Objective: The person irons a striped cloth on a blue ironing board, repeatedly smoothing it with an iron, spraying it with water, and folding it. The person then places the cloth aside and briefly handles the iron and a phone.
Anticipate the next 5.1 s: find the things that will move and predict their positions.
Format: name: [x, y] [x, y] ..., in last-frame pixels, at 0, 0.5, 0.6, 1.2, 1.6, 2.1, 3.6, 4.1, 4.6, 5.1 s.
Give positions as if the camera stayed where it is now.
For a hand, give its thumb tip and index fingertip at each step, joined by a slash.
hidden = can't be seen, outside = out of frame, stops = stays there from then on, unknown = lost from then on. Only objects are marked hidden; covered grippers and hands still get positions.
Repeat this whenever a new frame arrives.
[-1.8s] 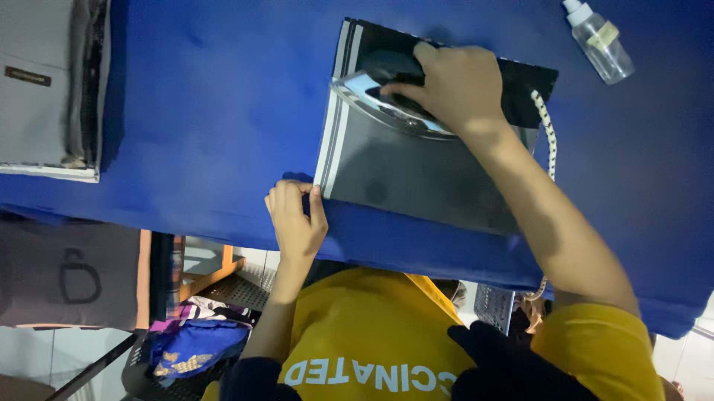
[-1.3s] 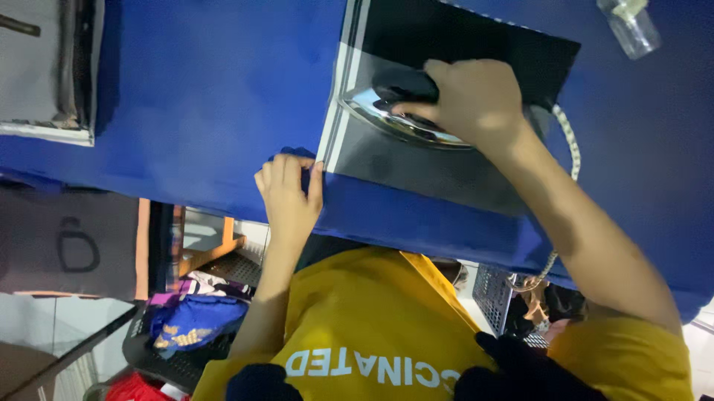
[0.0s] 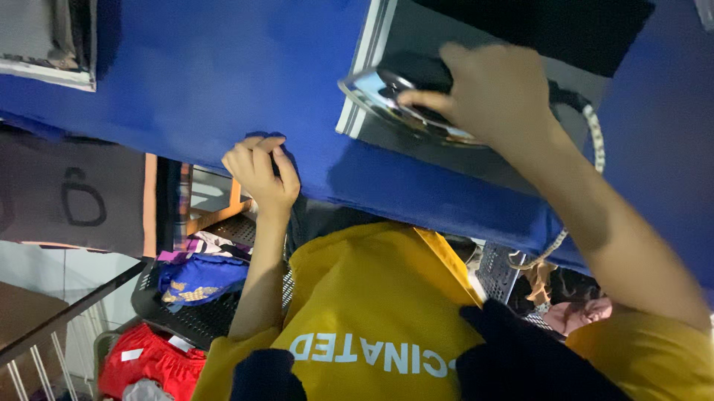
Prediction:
black and silver clothes iron: [444, 102] [404, 106] [409, 109] [382, 106] [435, 134] [431, 140] [533, 158] [601, 86] [613, 73] [581, 50]
left hand: [279, 148]/[279, 139] [278, 155]/[280, 147] [277, 154]/[280, 146] [281, 159]/[282, 152] [282, 163]/[283, 154] [275, 161]/[276, 152] [354, 129]/[336, 92] [341, 139]/[333, 111] [338, 139]/[330, 113] [335, 121]/[332, 102]
right hand: [405, 106]/[456, 70] [370, 120]/[416, 85] [370, 123]/[415, 90] [364, 135]/[405, 99] [421, 164]/[469, 132] [391, 161]/[434, 119] [487, 141]/[536, 122] [561, 83]/[623, 57] [583, 56]/[631, 46] unknown

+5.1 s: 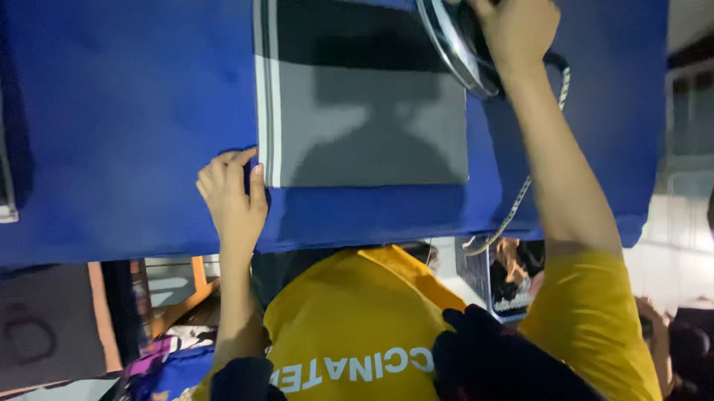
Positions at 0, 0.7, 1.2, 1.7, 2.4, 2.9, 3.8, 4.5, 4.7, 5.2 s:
black and silver clothes iron: [415, 59] [364, 44] outside outside [598, 76] [608, 77] stops
folded black and grey striped cloth: [363, 95] [363, 95] [363, 95] [363, 95] [354, 81] [357, 77] outside [351, 86] stops
left hand: [260, 167]/[252, 152] [261, 162]/[254, 151] [260, 160]/[253, 147] [256, 146]/[250, 134] outside/[242, 0] outside outside [248, 143]/[239, 111] [300, 140]/[287, 99] [261, 181]/[246, 174]

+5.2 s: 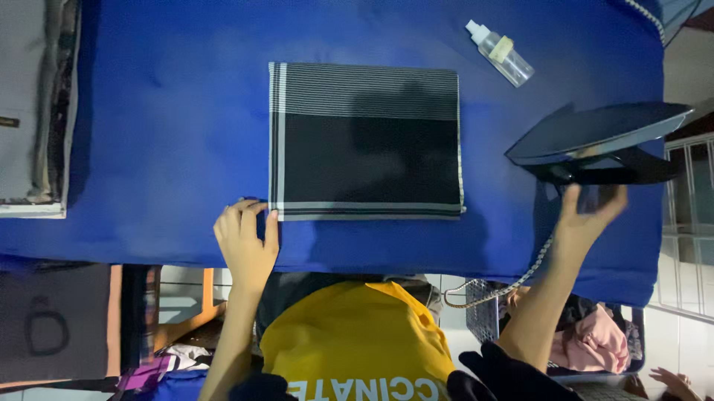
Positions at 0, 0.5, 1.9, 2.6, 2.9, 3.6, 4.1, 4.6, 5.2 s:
black and silver clothes iron: [597, 147] [483, 107] [316, 57] [323, 139] [324, 146] [323, 140] [338, 194] [382, 203] [402, 120]
left hand: [275, 213]/[263, 206] [281, 209]/[270, 208] [276, 207]/[269, 204] [257, 201]/[254, 198] [254, 99]/[252, 102] [285, 75]/[281, 68] [285, 75]/[283, 66] [287, 68]/[282, 64] [280, 81]/[277, 74]
right hand: [575, 191]/[618, 188] [484, 110]/[531, 105] [294, 54]/[329, 29] [307, 134]/[337, 113] [306, 149]/[340, 125] [312, 159]/[344, 135] [330, 214]/[352, 187] [383, 220]/[405, 188] [392, 114]/[430, 106]

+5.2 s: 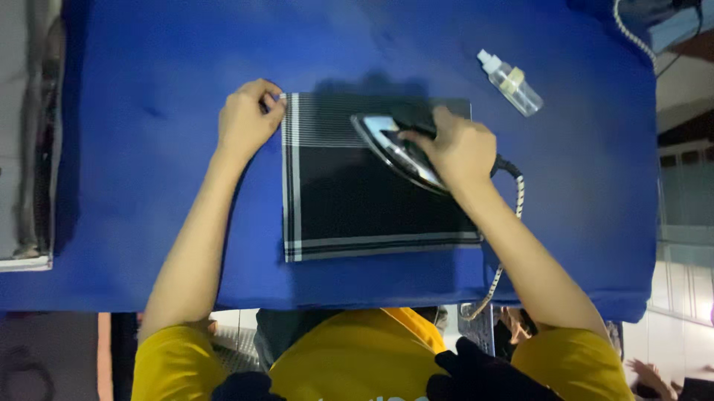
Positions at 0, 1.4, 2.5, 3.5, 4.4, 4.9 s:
black and silver clothes iron: [418, 150] [489, 162] [497, 206] [420, 198] [434, 256] [373, 145]
left hand: [281, 101]/[276, 94] [278, 101]/[275, 95] [272, 105]/[269, 99] [260, 114]/[263, 107] [247, 111]/[249, 108] [271, 96]/[274, 86]
right hand: [401, 138]/[439, 130] [486, 132]/[522, 151] [498, 178]/[533, 202] [399, 207]/[433, 177] [413, 285]/[438, 246] [354, 129]/[395, 126]

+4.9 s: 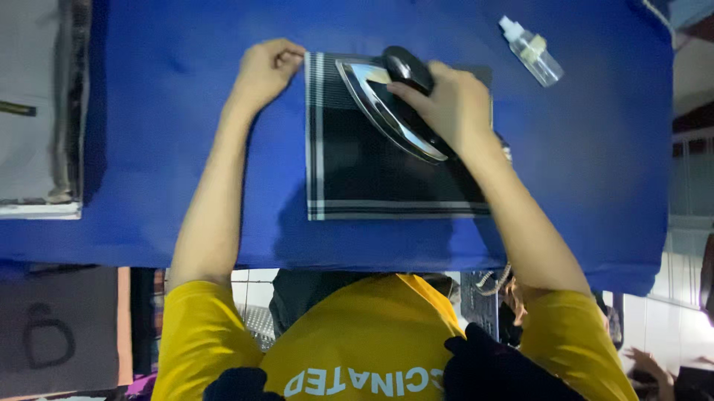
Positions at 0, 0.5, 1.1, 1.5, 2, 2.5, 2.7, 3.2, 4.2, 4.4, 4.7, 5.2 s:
black and silver clothes iron: [404, 108] [381, 122] [361, 168] [358, 206] [387, 156] [382, 94] [393, 89] [447, 86] [520, 124] [543, 149] [651, 126] [635, 112]
left hand: [299, 59]/[303, 49] [309, 56]/[308, 42] [310, 54]/[308, 42] [311, 54]/[308, 43] [310, 53]/[308, 41] [306, 60]/[305, 48] [303, 64]/[301, 55] [300, 70]/[299, 59] [298, 72]/[296, 61] [299, 71]/[297, 61] [299, 68]/[298, 57] [288, 40]/[292, 46]
right hand: [387, 89]/[426, 90] [360, 116]/[394, 107] [351, 177]/[379, 153] [352, 244]/[378, 213] [393, 162]/[422, 133] [369, 86]/[411, 79] [378, 80]/[421, 73] [431, 67]/[476, 75] [516, 100]/[554, 113] [543, 124]/[577, 139] outside/[681, 122] [654, 114]/[664, 110]

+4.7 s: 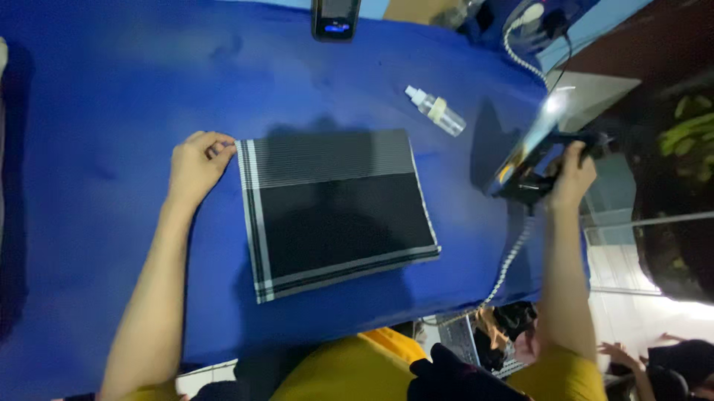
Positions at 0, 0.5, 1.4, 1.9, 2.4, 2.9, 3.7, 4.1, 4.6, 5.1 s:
black and silver clothes iron: [541, 158] [528, 147] [525, 140] hidden hidden hidden hidden hidden hidden hidden
folded black and grey striped cloth: [337, 208] [337, 208] [334, 195] [318, 200] outside outside outside outside stops
left hand: [233, 149]/[230, 139] [218, 128]/[223, 131] [273, 139]/[264, 115] [205, 186]/[186, 153] outside outside outside outside outside [154, 269]/[142, 264]
right hand: [581, 132]/[563, 150] [542, 146]/[550, 141] [381, 160]/[392, 109] [394, 128]/[390, 96] [101, 63]/[52, 28] outside outside outside [64, 96]/[22, 41] [225, 209]/[208, 194]

